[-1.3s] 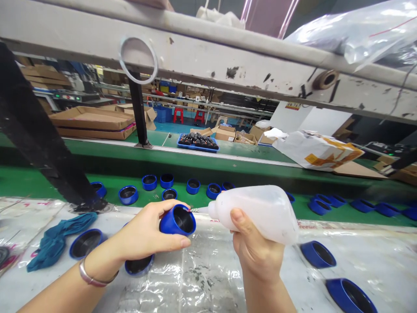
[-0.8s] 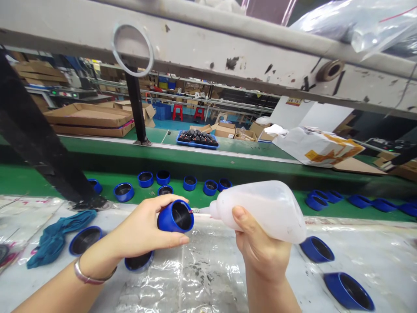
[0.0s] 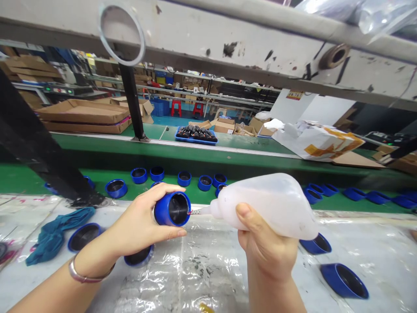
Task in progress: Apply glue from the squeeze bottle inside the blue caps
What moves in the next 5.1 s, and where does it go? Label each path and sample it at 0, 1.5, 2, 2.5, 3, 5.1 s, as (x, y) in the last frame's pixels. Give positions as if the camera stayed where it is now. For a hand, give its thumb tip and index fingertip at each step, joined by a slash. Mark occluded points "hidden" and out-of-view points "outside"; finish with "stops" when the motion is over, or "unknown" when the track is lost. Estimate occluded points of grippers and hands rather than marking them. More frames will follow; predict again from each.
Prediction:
white squeeze glue bottle: (266, 204) (254, 204) (254, 202) (261, 204) (256, 205) (260, 214)
blue cap with black interior: (173, 210) (191, 224) (192, 224) (191, 224) (190, 224) (159, 189)
blue cap with black interior: (184, 178) (184, 178) (184, 178) (184, 178) (184, 178) (186, 249)
left hand: (187, 229)/(183, 194) (197, 250)/(203, 203) (199, 253)/(204, 206) (201, 259)/(196, 212) (202, 259)/(196, 213) (169, 258)/(201, 234)
right hand: (237, 204)/(242, 203) (230, 203)/(232, 200) (230, 201)/(231, 201) (232, 200)/(234, 204) (228, 203)/(232, 201) (258, 208)/(249, 206)

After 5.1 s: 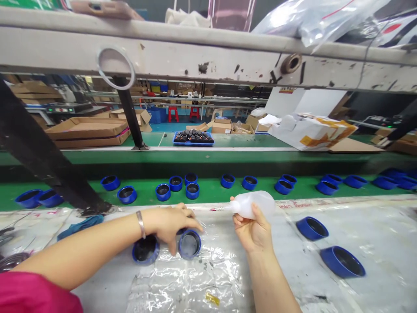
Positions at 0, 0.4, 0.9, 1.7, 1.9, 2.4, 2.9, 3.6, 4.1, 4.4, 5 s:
white squeeze glue bottle: (254, 205) (258, 203) (237, 176) (247, 180) (236, 187) (229, 193) (229, 195) (234, 193) (239, 193) (237, 193) (234, 193)
blue cap with black interior: (176, 183) (173, 178) (172, 200) (175, 203) (174, 203) (172, 206) (172, 206) (170, 206) (169, 201) (171, 199) (176, 203)
left hand: (174, 255)/(202, 230) (180, 177)/(179, 172) (178, 211)/(179, 192) (185, 216)/(183, 192) (186, 218)/(186, 197) (185, 220)/(186, 202) (185, 222)/(186, 204) (183, 222)/(183, 198) (182, 218)/(181, 190) (181, 215)/(183, 187) (183, 222)/(189, 189)
right hand: (251, 200)/(244, 199) (253, 198)/(249, 197) (225, 178)/(228, 173) (231, 180)/(233, 179) (219, 188)/(222, 189) (212, 196)/(217, 194) (210, 199)/(218, 196) (215, 197)/(224, 197) (220, 199)/(226, 207) (220, 198)/(225, 203) (217, 198)/(220, 200)

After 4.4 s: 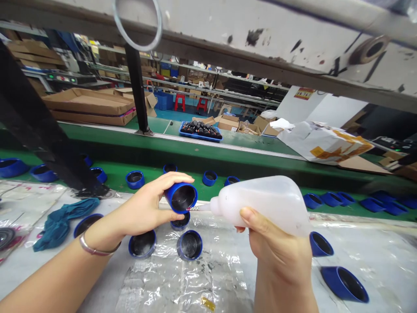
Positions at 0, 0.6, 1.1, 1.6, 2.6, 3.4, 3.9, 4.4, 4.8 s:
white squeeze glue bottle: (262, 203) (260, 203) (254, 202) (261, 201) (263, 203) (285, 208) (313, 203) (295, 198) (270, 202)
blue cap with black interior: (182, 197) (186, 202) (192, 211) (196, 213) (195, 214) (187, 196) (170, 181) stops
blue cap with black interior: (170, 170) (170, 170) (170, 170) (170, 170) (170, 170) (170, 170) (167, 167) (165, 166) (184, 211)
left hand: (188, 215)/(192, 183) (189, 223)/(199, 186) (194, 235)/(207, 196) (198, 241)/(205, 199) (201, 243)/(195, 204) (192, 210)/(186, 185) unknown
right hand: (241, 206)/(245, 212) (239, 206)/(239, 208) (235, 206)/(236, 206) (241, 200)/(243, 206) (242, 200)/(249, 208) (259, 206)/(265, 206) (287, 200)/(302, 200) (273, 193)/(282, 180) (248, 199)/(250, 203)

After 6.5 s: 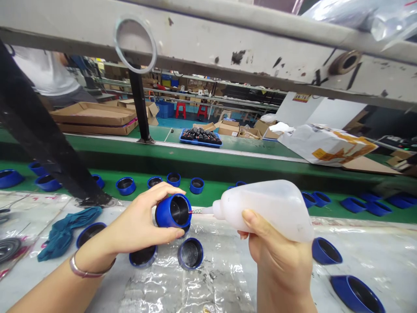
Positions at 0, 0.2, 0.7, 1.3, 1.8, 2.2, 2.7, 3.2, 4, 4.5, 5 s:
white squeeze glue bottle: (266, 209) (268, 210) (267, 214) (259, 214) (258, 210) (260, 210) (282, 209) (271, 210) (272, 226) (292, 233) (306, 208)
blue cap with black interior: (174, 213) (174, 211) (177, 206) (188, 217) (192, 223) (192, 223) (188, 220) (184, 218) (180, 211) (180, 209) (185, 192)
left hand: (180, 227)/(184, 199) (182, 225)/(184, 196) (185, 225)/(187, 191) (192, 237)/(197, 198) (197, 246)/(201, 205) (200, 252)/(197, 209) (198, 245)/(190, 206) (195, 238)/(188, 204) (187, 219)/(185, 197) (190, 219)/(186, 196) (189, 194)/(186, 185)
right hand: (243, 208)/(245, 219) (243, 209)/(246, 219) (243, 213)/(246, 224) (235, 215)/(237, 223) (236, 210)/(239, 215) (237, 207)/(243, 218) (254, 204)/(261, 214) (243, 208)/(258, 215) (233, 228)/(256, 236) (254, 223)/(260, 222) (277, 200)/(293, 198)

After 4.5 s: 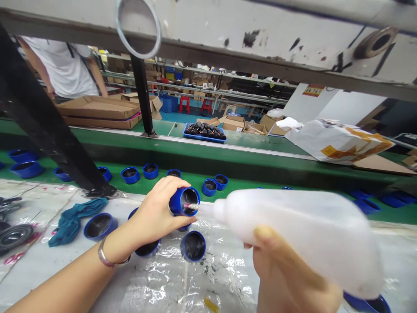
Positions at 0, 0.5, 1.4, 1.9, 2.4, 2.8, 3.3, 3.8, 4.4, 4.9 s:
white squeeze glue bottle: (301, 230) (318, 205) (293, 199) (264, 206) (266, 208) (271, 210) (274, 213) (282, 216) (280, 217) (265, 215)
blue cap with black interior: (184, 202) (189, 186) (137, 175) stops
blue cap with black interior: (150, 170) (150, 170) (175, 187) (182, 209) (182, 209) (180, 209) (179, 206) (180, 202) (185, 200) (193, 208)
left hand: (193, 213)/(190, 190) (192, 188)/(189, 179) (179, 200)/(181, 178) (189, 229)/(194, 203) (189, 231)/(194, 202) (186, 230)/(190, 202) (184, 220)/(189, 194) (185, 214)/(189, 187) (190, 215)/(193, 185) (195, 225)/(201, 192)
right hand: (260, 218)/(267, 218) (286, 196)/(303, 195) (267, 192)/(278, 185) (239, 204)/(248, 203) (237, 204)/(250, 206) (238, 206)/(257, 209) (241, 209)/(262, 227) (246, 213)/(258, 227) (244, 213)/(255, 223) (234, 214)/(246, 219)

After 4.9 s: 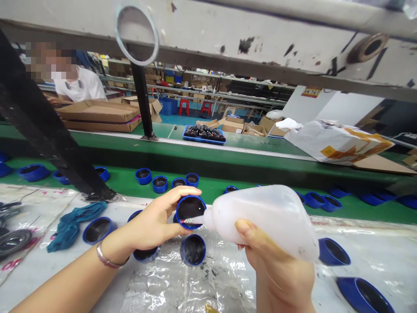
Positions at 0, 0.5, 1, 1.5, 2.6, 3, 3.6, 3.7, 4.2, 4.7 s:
white squeeze glue bottle: (264, 218) (261, 210) (266, 210) (284, 208) (305, 204) (301, 203) (274, 199) (272, 202) (259, 203) (261, 205)
blue cap with black interior: (192, 212) (196, 219) (197, 218) (194, 216) (154, 164) stops
blue cap with black interior: (144, 176) (144, 176) (144, 176) (144, 176) (144, 176) (163, 191) (182, 206) (182, 210) (181, 217) (179, 216)
left hand: (195, 229)/(200, 195) (200, 242)/(208, 202) (203, 245)/(203, 205) (203, 242)/(196, 204) (132, 159)/(129, 152) unknown
right hand: (233, 218)/(245, 223) (240, 206)/(245, 217) (237, 207)/(251, 219) (256, 201)/(266, 211) (280, 198)/(300, 196) (274, 197)/(294, 195) (256, 196)/(264, 189) (254, 197)/(259, 194) (245, 201)/(243, 205) (243, 205)/(245, 217)

